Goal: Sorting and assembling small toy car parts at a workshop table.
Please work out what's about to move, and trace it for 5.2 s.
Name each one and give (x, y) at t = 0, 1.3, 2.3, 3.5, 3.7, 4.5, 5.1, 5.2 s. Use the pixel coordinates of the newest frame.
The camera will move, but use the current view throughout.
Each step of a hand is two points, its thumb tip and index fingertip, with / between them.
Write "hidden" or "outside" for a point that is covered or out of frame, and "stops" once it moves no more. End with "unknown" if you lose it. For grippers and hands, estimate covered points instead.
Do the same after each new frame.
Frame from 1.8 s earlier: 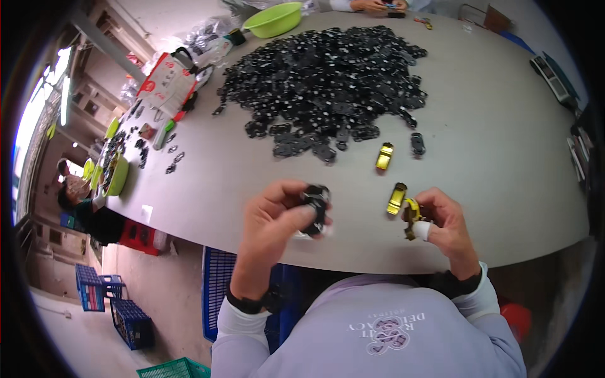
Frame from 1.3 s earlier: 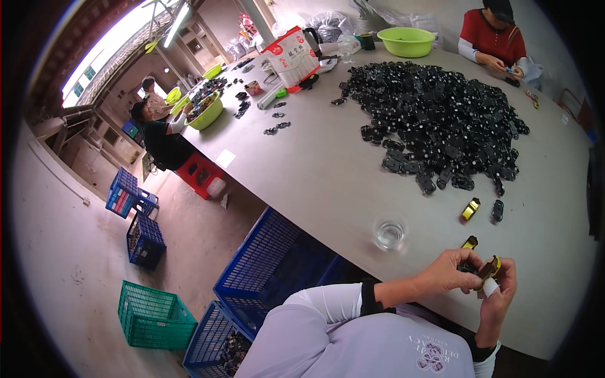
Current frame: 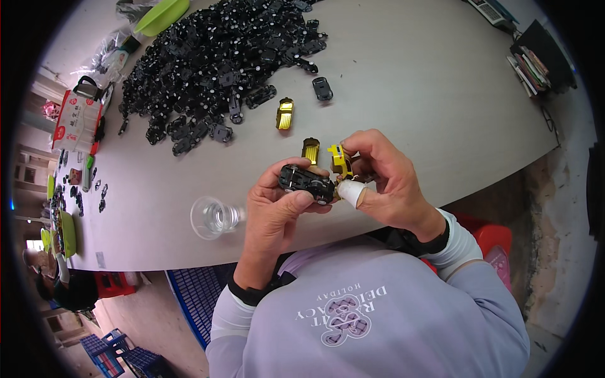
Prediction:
black toy car chassis: (306, 183) (331, 193) (322, 182) (314, 219) (296, 207) (303, 198) stops
yellow toy car body: (340, 164) (344, 187) (310, 173) (316, 212) (297, 201) hidden hidden hidden
black toy car chassis: (322, 89) (322, 89) (322, 89) (322, 89) (322, 89) (310, 128) (281, 189) (280, 190)
left hand: (309, 194)/(306, 160) (333, 203)/(334, 170) (321, 190)/(310, 166) (319, 224)/(320, 212) (296, 214)/(295, 194) (311, 135)/(307, 123) (278, 175)/(275, 172) (276, 174)/(273, 171)
right hand: (347, 186)/(345, 155) (348, 208)/(340, 181) (344, 191)/(341, 180) (332, 206)/(329, 200) (335, 129)/(333, 118) (331, 120)/(330, 118) (281, 119)/(281, 103) (294, 125)/(292, 110)

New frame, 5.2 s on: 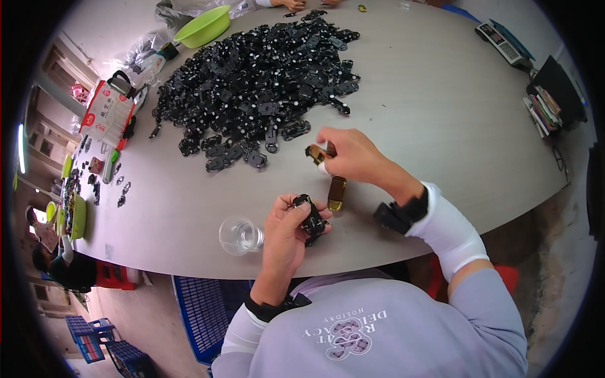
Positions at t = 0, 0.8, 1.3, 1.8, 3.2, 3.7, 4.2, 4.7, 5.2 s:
black toy car chassis: (310, 219) (335, 218) (346, 211) (336, 210) (356, 217) (369, 232) (375, 208) (348, 222) (356, 248)
red and gold toy car body: (319, 154) (337, 199) (356, 199) (371, 208) (362, 216) (361, 208) (360, 202) (345, 206) (351, 247)
small metal clipper: hidden hidden (374, 204) (388, 209) hidden hidden hidden hidden hidden
left hand: (307, 204)/(304, 201) (332, 202)/(331, 195) (341, 205)/(347, 184) (332, 216)/(329, 184) (359, 231)/(357, 201) (375, 242)/(368, 226) (364, 220)/(359, 205) (351, 218)/(353, 207) (363, 258)/(359, 251)
right hand: (326, 162)/(325, 147) (349, 211)/(341, 194) (358, 213)/(354, 195) (375, 221)/(369, 186) (365, 233)/(360, 213) (392, 225)/(386, 221) (390, 208)/(386, 203) (377, 218)/(377, 210) (377, 240)/(362, 238)

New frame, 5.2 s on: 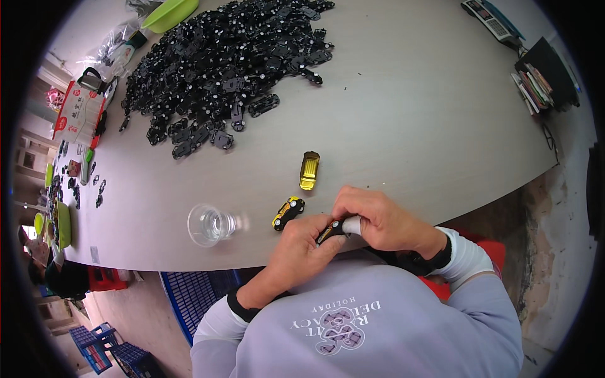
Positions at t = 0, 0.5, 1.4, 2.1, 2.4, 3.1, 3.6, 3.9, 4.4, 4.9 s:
black toy car chassis: (331, 232) (301, 239) hidden hidden hidden hidden hidden hidden hidden hidden
red and gold toy car body: (326, 231) (302, 234) hidden hidden hidden hidden hidden hidden hidden hidden
white and gold toy car body: (309, 170) (309, 170) (304, 169) (316, 184) (336, 142) (368, 129) (341, 162) (340, 175) (349, 178) (350, 182)
black toy car chassis: hidden hidden hidden hidden hidden (314, 104) (321, 166) (332, 174) (311, 179) (321, 187)
small metal clipper: hidden hidden hidden hidden hidden (378, 126) hidden hidden hidden (368, 184)
left hand: (341, 240)/(336, 233) (296, 241)/(299, 226) (260, 360)/(254, 361) (306, 182)/(310, 175) (328, 146)/(337, 155) (316, 111)/(312, 105) (322, 170)/(321, 154) (324, 189)/(322, 159) (313, 188)/(314, 162) (314, 191)/(321, 163)
right hand: (356, 220)/(338, 219) (342, 185)/(339, 173) (314, 175)/(310, 156) (330, 186)/(321, 167) (334, 159)/(333, 136) (364, 134)/(364, 119) (341, 170)/(335, 151) (344, 173)/(336, 159) (350, 183)/(347, 166) (348, 199)/(353, 171)

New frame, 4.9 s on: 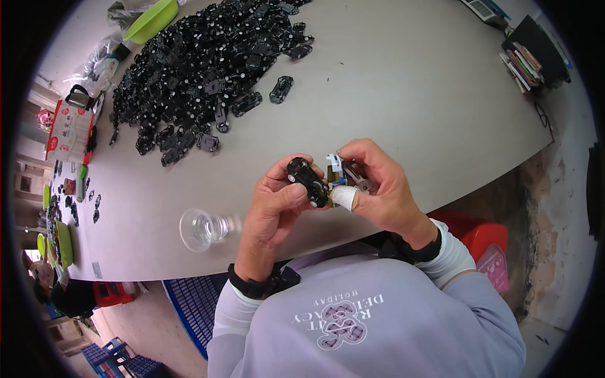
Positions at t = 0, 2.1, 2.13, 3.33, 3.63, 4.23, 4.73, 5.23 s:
white and gold toy car body: (336, 174) hidden hidden (320, 212) hidden hidden hidden hidden
black toy car chassis: (308, 182) (317, 205) (313, 198) (324, 215) (303, 205) (232, 329) hidden hidden
clear plastic cup: (201, 230) (201, 230) (201, 230) (201, 230) (201, 230) (201, 230) (201, 230) (215, 220)
small metal clipper: (356, 175) hidden hidden hidden hidden hidden (327, 194) (348, 186)
left hand: (301, 187)/(307, 157) (325, 210)/(315, 179) (322, 205)/(310, 175) (331, 219)/(326, 208) (303, 211)/(309, 197) (233, 330)/(232, 325) (213, 327)/(195, 325) (243, 224)/(201, 202)
right hand: (336, 192)/(340, 163) (331, 201)/(330, 198) (331, 196)/(331, 194) (344, 202)/(330, 203) (320, 185)/(317, 182) (335, 188)/(329, 185) (323, 197)/(317, 194) (345, 190)/(339, 184)

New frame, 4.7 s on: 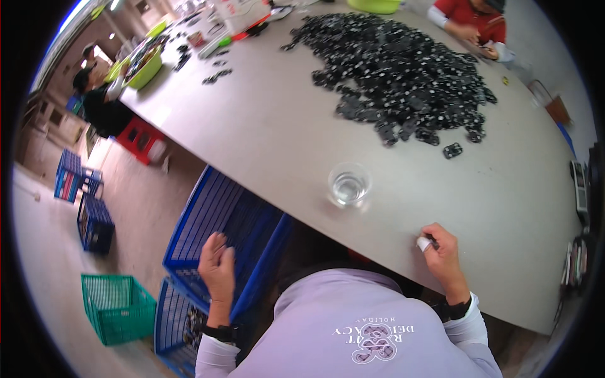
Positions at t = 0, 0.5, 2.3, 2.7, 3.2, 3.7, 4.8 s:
clear plastic cup: (349, 185) (360, 187) (267, 42) stops
small black car part: (209, 79) (209, 79) (209, 79) (209, 79) (212, 79) (216, 88) (235, 74)
small metal clipper: (432, 241) (444, 248) hidden hidden hidden hidden hidden
left hand: (231, 254)/(217, 237) (365, 209)/(349, 163) (268, 55)/(251, 47) (242, 86)/(240, 77) (231, 86)/(225, 73) (217, 94)/(213, 85) (243, 87)/(234, 79)
right hand: (426, 241)/(427, 236) (440, 249)/(442, 242) (457, 292)/(461, 277) (462, 273)/(462, 266) (464, 270)/(463, 263) (464, 270)/(466, 260) (462, 274)/(464, 264)

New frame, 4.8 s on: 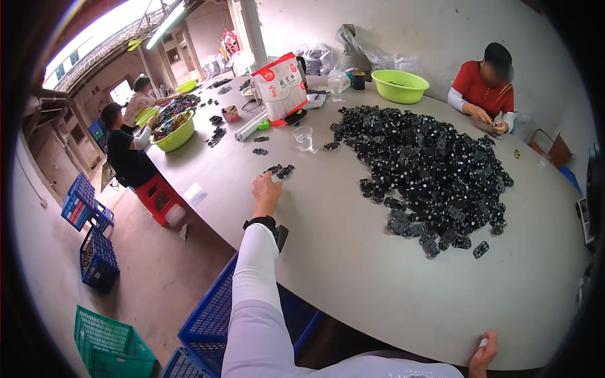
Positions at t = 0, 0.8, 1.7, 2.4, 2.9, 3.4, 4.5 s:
small black car part: (285, 171) (274, 170) (275, 153) (275, 153) (275, 153) hidden hidden
small black car part: (273, 170) (263, 166) (260, 160) (260, 160) (260, 160) hidden hidden
left hand: (280, 183)/(270, 173) (257, 165)/(247, 163) (282, 184)/(274, 173) (300, 198)/(296, 190) (392, 239)/(395, 201) (419, 260)/(418, 225) (293, 367)/(283, 363)
right hand: (484, 345)/(485, 337) (483, 349)/(485, 339) (483, 348)/(485, 338) (481, 346)/(482, 336) (475, 321)/(475, 314) (466, 240)/(464, 232) (455, 304)/(449, 300)

